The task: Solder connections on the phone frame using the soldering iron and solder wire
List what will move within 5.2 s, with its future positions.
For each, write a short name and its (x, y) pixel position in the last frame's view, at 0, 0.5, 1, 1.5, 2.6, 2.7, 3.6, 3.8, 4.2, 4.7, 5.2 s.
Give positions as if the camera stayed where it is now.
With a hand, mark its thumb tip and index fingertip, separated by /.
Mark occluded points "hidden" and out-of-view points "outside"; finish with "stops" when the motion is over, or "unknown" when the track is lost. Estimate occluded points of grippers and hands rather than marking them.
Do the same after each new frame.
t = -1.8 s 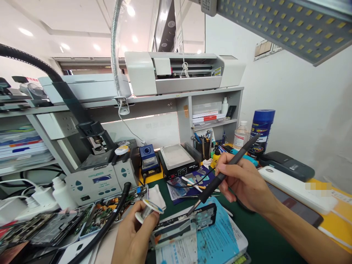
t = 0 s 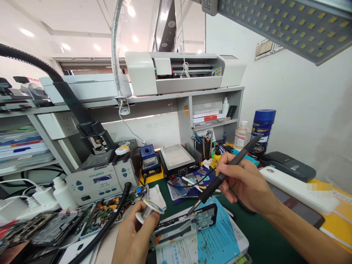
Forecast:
black soldering iron: (223, 176) (223, 176) (223, 176) (223, 176) (222, 176) (222, 176) (224, 168) (214, 190) (216, 195) (219, 201) (221, 203)
white spool of solder wire: (149, 212) (149, 212) (149, 212) (149, 212) (149, 212) (149, 212) (149, 212) (149, 211) (146, 210) (140, 208) (147, 196)
left hand: (159, 205)/(161, 210) (159, 205)/(159, 211) (156, 205)/(158, 210) (157, 205)/(157, 208) (158, 203)/(160, 210) (159, 204)/(159, 212) (158, 205)/(159, 212) (159, 205)/(157, 213) (154, 203)/(156, 205) (148, 201)/(146, 204) (158, 192)/(157, 199)
right hand: (217, 164)/(223, 174) (217, 164)/(223, 174) (218, 163)/(225, 173) (218, 164)/(224, 173) (217, 164)/(223, 174) (217, 164)/(223, 174) (210, 162)/(201, 166) (202, 214)/(194, 197) unknown

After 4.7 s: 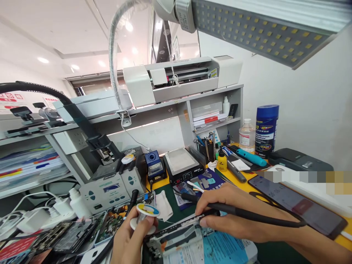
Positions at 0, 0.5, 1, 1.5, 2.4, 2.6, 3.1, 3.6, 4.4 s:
black soldering iron: (220, 207) (222, 208) (220, 206) (212, 206) (213, 208) (214, 208) (214, 206) (213, 207) (212, 209)
white spool of solder wire: (145, 216) (149, 204) (156, 201) (160, 208) (161, 212) stops
left hand: (152, 208)/(151, 212) (159, 200)/(160, 207) (166, 196)/(164, 206) (170, 203)/(167, 213) (172, 207)/(167, 217) stops
right hand: (207, 222)/(200, 222) (206, 224)/(203, 225) (208, 221)/(202, 223) (201, 226)/(194, 216) (192, 214)/(195, 222) (193, 216)/(196, 224) (193, 214)/(197, 220) (192, 214)/(197, 222) (194, 216)/(197, 223)

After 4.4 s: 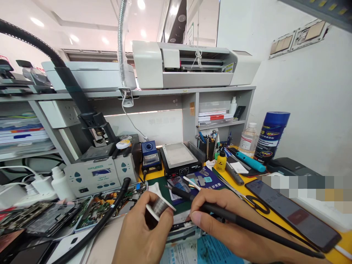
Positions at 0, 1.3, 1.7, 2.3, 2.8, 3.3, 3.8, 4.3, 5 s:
black soldering iron: (217, 210) (225, 160) (224, 162) (230, 162) (231, 171) (236, 174) (244, 182) stops
black phone frame: (184, 228) hidden hidden hidden (192, 227) stops
right hand: (196, 215)/(198, 222) (225, 149)/(213, 151) (224, 151)/(218, 154) (227, 150)/(223, 155) (232, 156)/(230, 167) (234, 159)/(237, 169) (244, 166)/(250, 181) (243, 168)/(249, 182) (246, 167)/(252, 183)

